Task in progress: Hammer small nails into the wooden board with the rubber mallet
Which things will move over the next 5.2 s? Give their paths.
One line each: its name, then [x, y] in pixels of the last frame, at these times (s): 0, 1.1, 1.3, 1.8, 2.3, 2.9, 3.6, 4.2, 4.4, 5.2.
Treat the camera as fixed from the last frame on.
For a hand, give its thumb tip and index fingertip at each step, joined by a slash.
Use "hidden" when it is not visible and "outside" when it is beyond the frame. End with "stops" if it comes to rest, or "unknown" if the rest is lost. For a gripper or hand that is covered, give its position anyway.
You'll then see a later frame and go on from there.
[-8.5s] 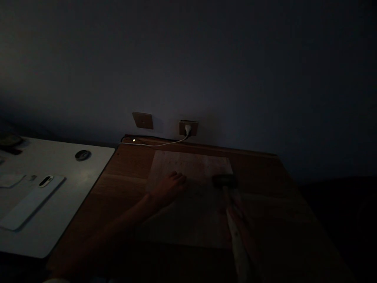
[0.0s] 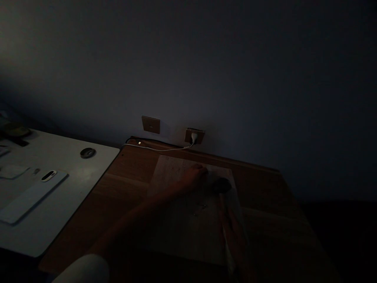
rubber mallet with black head and white grip: [224, 211] [219, 198] [222, 206] [223, 209] [222, 209] [211, 192] [226, 203] [225, 207] [223, 206] [216, 201]
left hand: [203, 176]/[207, 175] [203, 180]/[205, 176] [201, 202]/[202, 203] [198, 189]/[201, 188] [195, 173]/[199, 171] [194, 172]/[199, 165] [206, 205]/[208, 203] [189, 176]/[194, 178] [184, 171]/[190, 172] [188, 172]/[193, 171]
right hand: [221, 210]/[219, 207] [213, 197]/[214, 197] [218, 204]/[218, 203] [219, 210]/[219, 206] [218, 211]/[217, 208] [205, 190]/[205, 194] [219, 200]/[219, 202] [221, 205]/[220, 205] [218, 204]/[217, 206] [210, 199]/[210, 203]

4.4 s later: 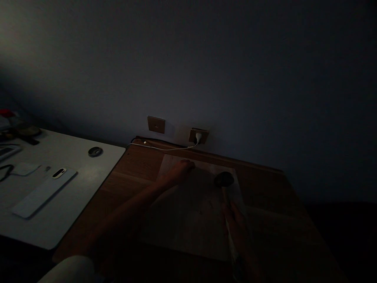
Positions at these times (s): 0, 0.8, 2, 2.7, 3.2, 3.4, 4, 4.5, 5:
rubber mallet with black head and white grip: [227, 204] [220, 199] [206, 189] [214, 197] [213, 196] [212, 196] [210, 195] [204, 189] [199, 189]
left hand: [188, 170]/[194, 171] [192, 171]/[197, 170] [191, 171]/[197, 164] [191, 199]/[193, 201] [185, 169]/[191, 169] [185, 169]/[190, 169] [186, 169]/[190, 170] [186, 170]/[192, 166] [186, 170]/[191, 164]
right hand: [222, 202]/[221, 205] [214, 197]/[214, 201] [200, 186]/[200, 190] [208, 196]/[208, 199] [206, 195]/[206, 198] unknown

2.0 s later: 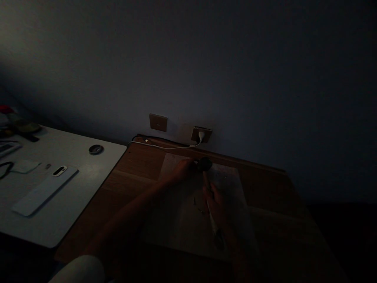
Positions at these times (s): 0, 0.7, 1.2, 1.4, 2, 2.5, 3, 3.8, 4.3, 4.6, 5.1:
rubber mallet with black head and white grip: [209, 189] [217, 196] [215, 196] [215, 196] [213, 195] [207, 189] [201, 188] [201, 187] [235, 199] [236, 204] [222, 199]
left hand: [193, 170]/[199, 163] [193, 198]/[195, 200] [187, 168]/[193, 168] [187, 168]/[192, 168] [187, 168]/[191, 168] [188, 168]/[194, 165] [187, 169]/[192, 163] [187, 169]/[193, 163] [205, 186]/[209, 185] [214, 209]/[211, 212] [181, 166]/[186, 166]
right hand: [202, 186]/[202, 189] [211, 195]/[210, 198] [209, 195]/[208, 197] unknown

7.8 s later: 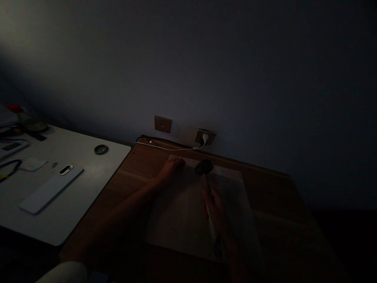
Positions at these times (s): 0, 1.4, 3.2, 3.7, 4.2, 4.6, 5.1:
rubber mallet with black head and white grip: [208, 192] [212, 199] [212, 212] stops
pale square wooden board: [203, 206] [203, 206] [273, 221] [227, 205] [195, 199] stops
left hand: [180, 167]/[185, 167] [181, 170]/[185, 161] [234, 237]/[242, 227] [183, 214]/[190, 202] [153, 212]/[163, 204] [179, 228]/[183, 223] [175, 172]/[177, 169]

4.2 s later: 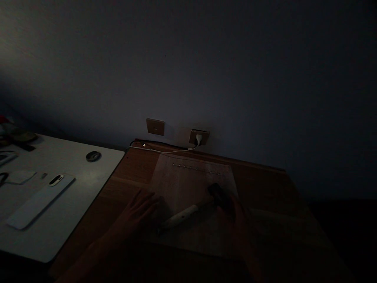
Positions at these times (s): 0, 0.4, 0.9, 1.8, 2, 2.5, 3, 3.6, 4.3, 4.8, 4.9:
left hand: [150, 218]/[159, 209] [177, 232]/[180, 227] [170, 175]/[173, 171] [174, 165]/[176, 167] [177, 166]/[178, 169] [182, 161]/[180, 164] [183, 169]/[186, 167] [183, 164]/[183, 168] [183, 175]/[187, 176] [178, 173]/[180, 175] [178, 176]/[182, 176]
right hand: [222, 206]/[229, 196] [230, 204]/[234, 196] [223, 175]/[223, 176] [211, 172]/[209, 174] [211, 172]/[208, 174] [204, 169]/[200, 170] [198, 169]/[194, 169] [193, 168]/[188, 167] [186, 178]/[180, 176] [204, 170]/[201, 168] [202, 170]/[199, 169]

